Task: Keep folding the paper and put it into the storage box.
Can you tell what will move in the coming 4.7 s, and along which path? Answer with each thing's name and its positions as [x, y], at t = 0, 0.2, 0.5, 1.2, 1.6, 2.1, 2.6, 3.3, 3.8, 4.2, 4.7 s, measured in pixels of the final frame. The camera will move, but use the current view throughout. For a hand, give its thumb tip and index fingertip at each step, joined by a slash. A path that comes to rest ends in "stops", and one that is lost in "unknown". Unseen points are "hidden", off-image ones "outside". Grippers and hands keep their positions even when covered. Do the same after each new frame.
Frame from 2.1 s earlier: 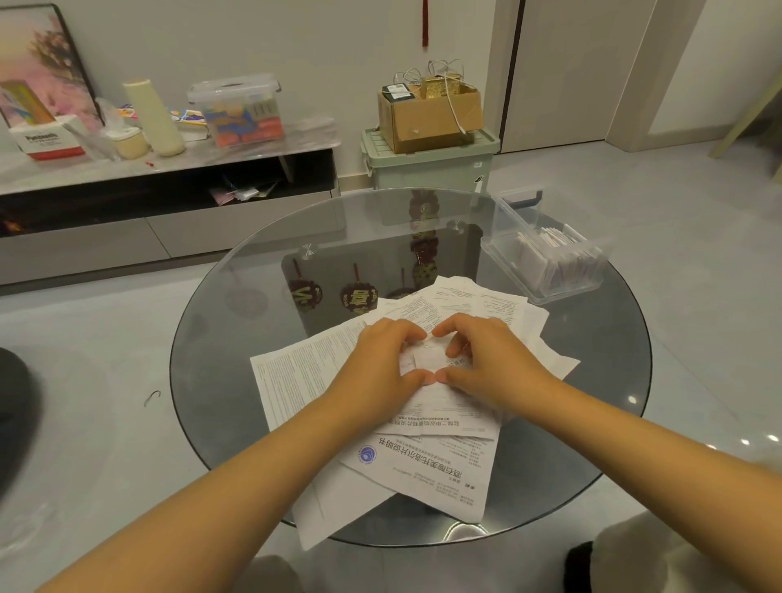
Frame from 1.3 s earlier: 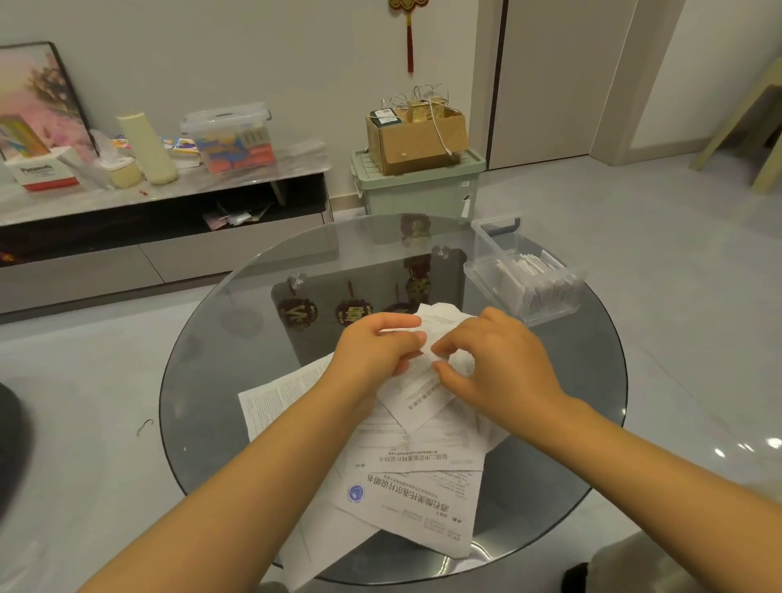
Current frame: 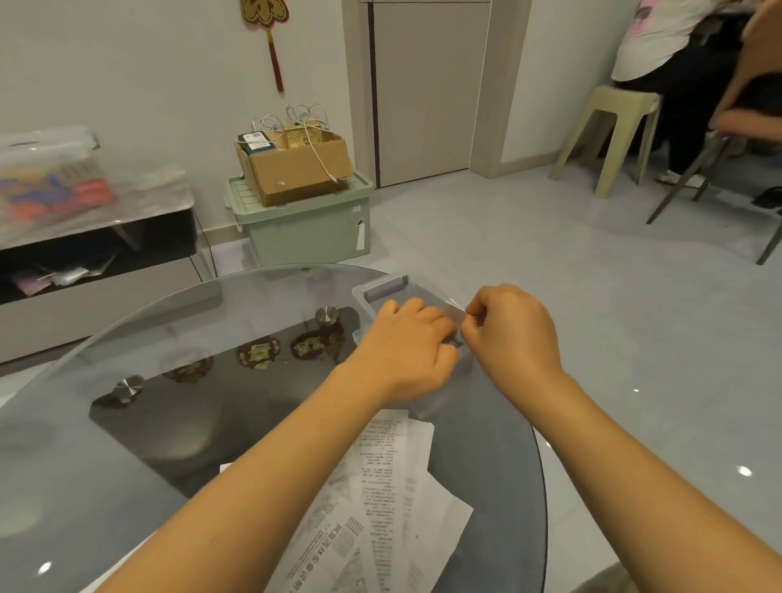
small folded white leaflet: [458, 308] [453, 312] [453, 333] [450, 330] hidden hidden hidden hidden hidden hidden hidden
small printed paper leaflet: [320, 548] [320, 548] [320, 548] [320, 548] [320, 548] [305, 509] [326, 528] [316, 499] [329, 524] [317, 534] [301, 527]
left hand: [448, 334]/[451, 337] [443, 338]/[449, 337] [445, 334]/[457, 328] [417, 366]/[443, 320] [357, 532]/[356, 456] outside/[302, 529] [285, 592]/[290, 584] [294, 580]/[259, 482] outside/[316, 553] outside/[308, 586] [296, 587]/[282, 525]
right hand: [477, 309]/[475, 314] [475, 311]/[472, 313] [471, 317]/[467, 320] [471, 332]/[454, 316] [377, 497]/[356, 463] outside/[314, 538] [331, 572]/[327, 554] [331, 547]/[312, 468] [346, 579]/[317, 564] [295, 586]/[275, 565] [297, 571]/[268, 523]

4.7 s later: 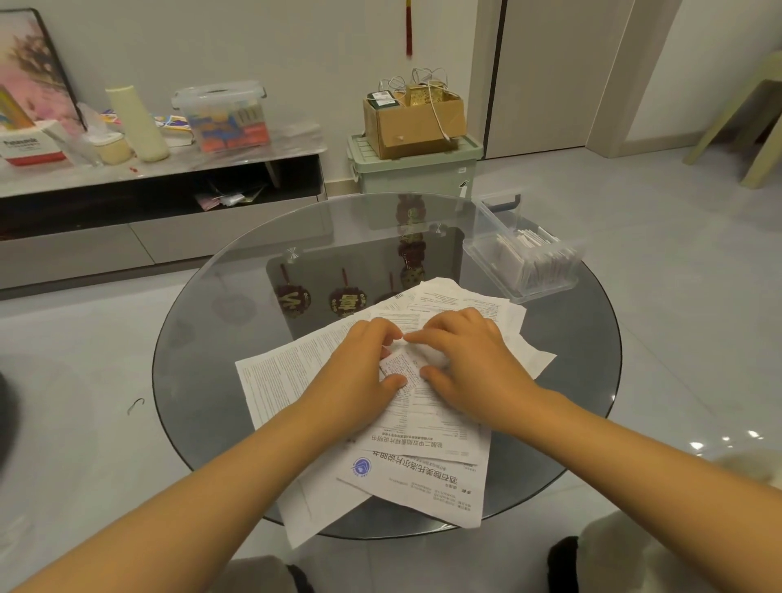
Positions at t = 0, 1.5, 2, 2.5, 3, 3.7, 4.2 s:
small printed paper leaflet: [406, 363] [497, 225] [580, 179] [561, 206] [560, 224] hidden hidden
left hand: [411, 372]/[406, 331] [471, 232]/[474, 234] [552, 208]/[564, 213] [557, 222]/[543, 248] [553, 223]/[551, 239] [554, 228]/[565, 237] [540, 211]/[553, 207]
right hand: [415, 356]/[398, 326] [510, 238]/[501, 234] [589, 191]/[586, 178] [581, 212]/[574, 217] [569, 222]/[559, 228] [595, 217]/[576, 212] [572, 218]/[558, 202]

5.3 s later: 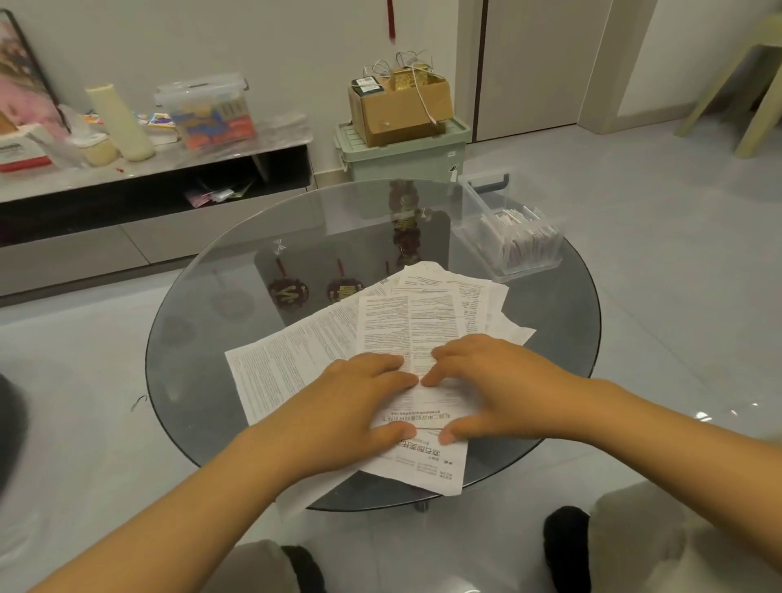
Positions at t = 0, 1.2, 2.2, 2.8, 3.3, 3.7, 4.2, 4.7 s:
long two-column printed leaflet: [411, 347] [412, 331] [423, 351] [402, 351] [395, 330] [396, 344] [401, 338] [404, 340]
left hand: [421, 418]/[429, 359] [402, 351]/[362, 277] [434, 382]/[423, 375] [368, 363]/[372, 365] [375, 353]/[350, 289] [373, 358]/[375, 338] [388, 344]/[386, 350] [384, 340]/[387, 336]
right hand: [431, 430]/[411, 372] [413, 363]/[424, 272] [431, 377]/[426, 336] [414, 345]/[417, 345] [387, 341]/[399, 295] [400, 341]/[395, 328] [383, 350]/[382, 344] [400, 343]/[414, 350]

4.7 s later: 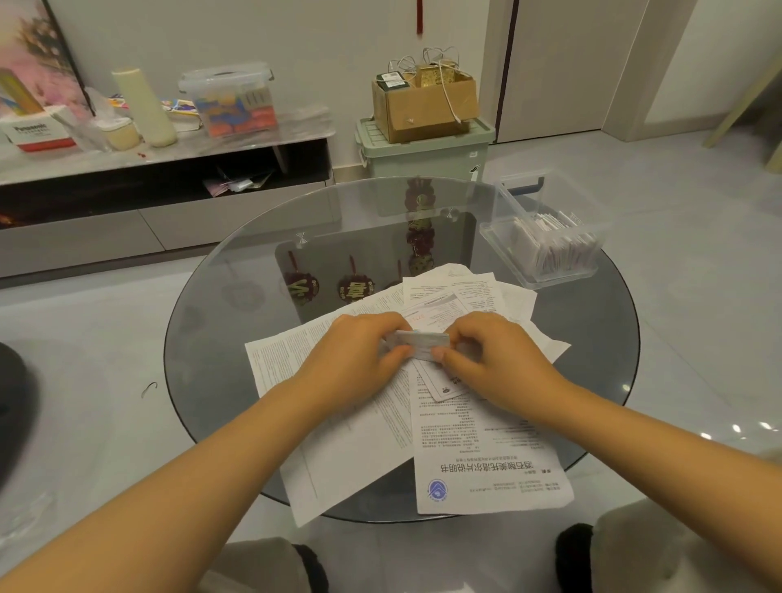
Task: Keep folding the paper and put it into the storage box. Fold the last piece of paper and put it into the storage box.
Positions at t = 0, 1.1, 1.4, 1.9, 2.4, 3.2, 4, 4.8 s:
long two-column printed leaflet: [423, 342] [432, 312] [464, 277] [538, 204] [605, 171] [578, 208] hidden hidden
left hand: [413, 343]/[415, 339] [430, 309]/[435, 307] [463, 268]/[465, 275] [527, 205]/[534, 199] [579, 211]/[587, 221] [573, 207]/[573, 221] [562, 194]/[577, 188] [469, 378]/[468, 340]
right hand: [430, 348]/[444, 356] [448, 301]/[440, 305] [464, 263]/[463, 264] [565, 197]/[552, 196] [624, 168]/[618, 174] [599, 206]/[592, 211] [604, 199]/[584, 196] [490, 356]/[473, 340]

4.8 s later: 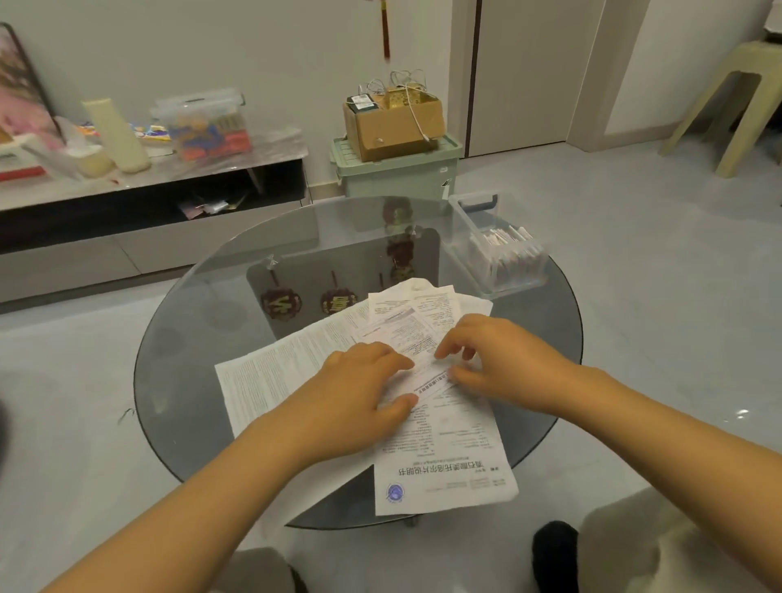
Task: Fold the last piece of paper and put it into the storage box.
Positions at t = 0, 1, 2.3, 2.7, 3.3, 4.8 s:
small leaflet with printed border: [417, 358] [421, 379] [407, 369] [392, 376] [389, 366] [418, 336]
left hand: [421, 388]/[423, 353] [405, 384]/[397, 379] [390, 364]/[397, 362] [396, 380]/[396, 361] [388, 367]/[396, 364] [425, 332]/[424, 335]
right hand: [444, 367]/[429, 352] [421, 359]/[420, 349] [415, 358]/[412, 356] [399, 365]/[394, 361] [399, 363]/[397, 364] [429, 328]/[423, 327]

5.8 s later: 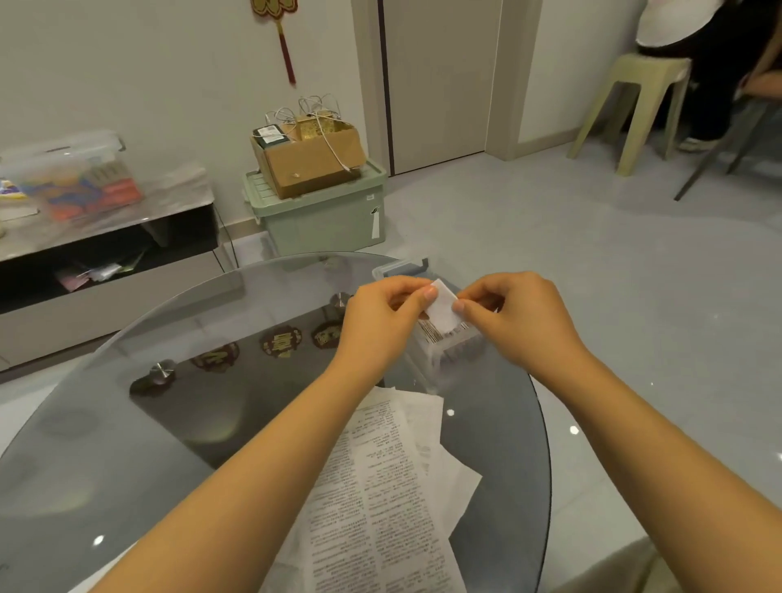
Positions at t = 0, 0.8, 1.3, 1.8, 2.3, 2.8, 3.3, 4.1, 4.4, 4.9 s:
small leaflet with printed border: [442, 306] [469, 298] hidden hidden hidden hidden hidden hidden hidden hidden
long leaflet with blue logo and bold title: [373, 520] [373, 520] [373, 520] [373, 520] [373, 520] [368, 496] [350, 485] [363, 518] [342, 472] [349, 475]
left hand: [430, 288]/[440, 287] [449, 308]/[454, 312] [453, 311]/[478, 299] [442, 320]/[468, 289] [375, 530]/[399, 460] outside/[351, 532] outside/[360, 567] outside [297, 554]/[307, 514] [321, 560]/[257, 453]
right hand: [457, 298]/[452, 300] [488, 289]/[483, 292] [491, 291]/[481, 297] [486, 304]/[466, 288] [405, 477]/[383, 450] outside/[370, 521] outside [383, 546]/[396, 590] [362, 543]/[372, 436] [362, 545]/[350, 457]

